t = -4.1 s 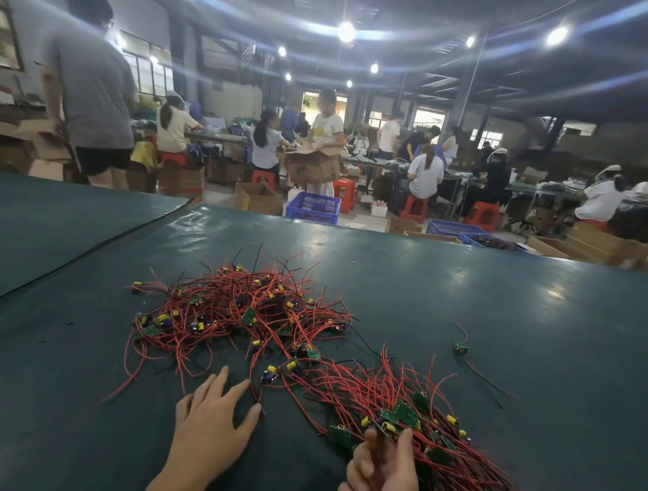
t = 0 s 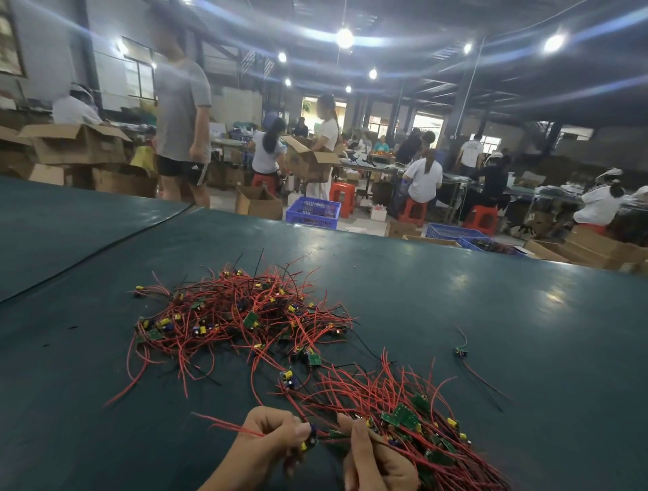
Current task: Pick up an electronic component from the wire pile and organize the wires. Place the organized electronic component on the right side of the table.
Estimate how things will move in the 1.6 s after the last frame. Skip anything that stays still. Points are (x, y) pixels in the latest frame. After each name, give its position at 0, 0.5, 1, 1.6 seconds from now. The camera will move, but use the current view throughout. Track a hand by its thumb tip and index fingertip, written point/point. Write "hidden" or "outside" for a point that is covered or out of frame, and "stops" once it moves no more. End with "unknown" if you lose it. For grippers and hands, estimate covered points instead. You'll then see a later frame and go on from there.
small circuit board with red and black wires: (307, 437) (314, 441) (320, 445) (316, 418)

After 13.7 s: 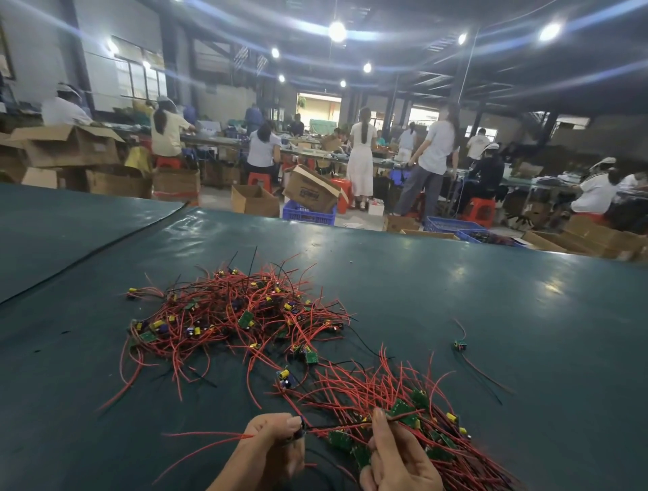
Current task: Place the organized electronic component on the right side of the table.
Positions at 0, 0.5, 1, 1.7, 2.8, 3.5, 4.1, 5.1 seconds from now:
small circuit board with red and black wires: hidden (302, 432) (298, 424) (302, 417) (274, 406) (336, 421) (372, 441) (377, 441)
small circuit board with red and black wires: (285, 378) (285, 378) (285, 378) (285, 378) (285, 378) (285, 378) (273, 388) (324, 420)

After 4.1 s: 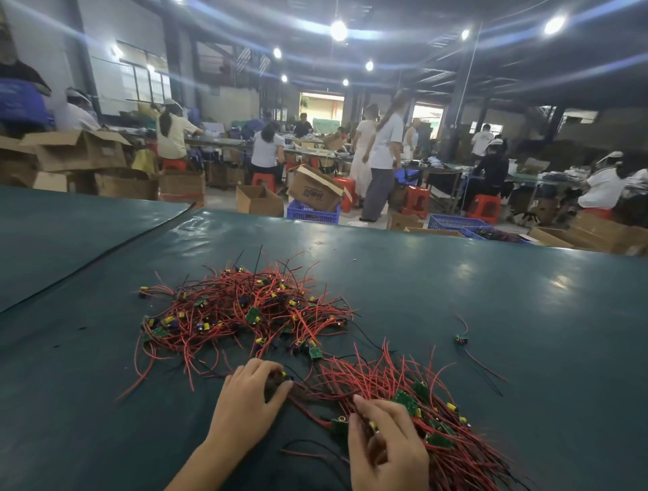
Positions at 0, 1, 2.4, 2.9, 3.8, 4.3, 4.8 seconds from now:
small circuit board with red and black wires: (278, 379) (326, 406) (305, 402) (298, 406) (253, 372) (316, 434) (323, 437)
left hand: (293, 380)/(287, 366) (327, 412)/(325, 391) (302, 388)/(303, 429) (319, 390)/(313, 433) (258, 364)/(271, 373) (329, 425)/(306, 448) (343, 441)/(308, 446)
right hand: (343, 418)/(344, 400) (325, 415)/(317, 405) (375, 399)/(368, 401) (381, 394)/(371, 390) (370, 415)/(338, 409) (325, 414)/(314, 421) (354, 400)/(347, 405)

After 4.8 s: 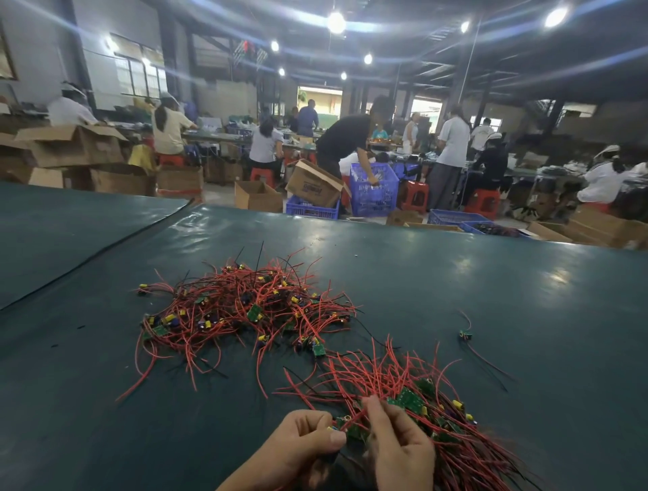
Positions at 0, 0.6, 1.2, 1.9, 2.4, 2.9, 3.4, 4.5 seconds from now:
small circuit board with red and black wires: (332, 437) (332, 431) (344, 405) (354, 420) hidden hidden hidden hidden
small circuit board with red and black wires: (261, 339) (261, 339) (261, 339) (261, 339) (261, 339) (266, 345) (244, 344) (323, 400)
left hand: (352, 441)/(316, 446) (342, 430)/(312, 443) (359, 395)/(329, 420) (357, 399)/(358, 400) (260, 352)/(265, 334) (281, 348)/(267, 341) (255, 331)/(258, 332) (305, 397)/(314, 445)
right hand: (361, 398)/(355, 404) (327, 411)/(319, 421) (417, 397)/(416, 386) (375, 413)/(368, 419) (358, 418)/(350, 424) (357, 420)/(348, 428) (357, 422)/(348, 426) (342, 395)/(323, 395)

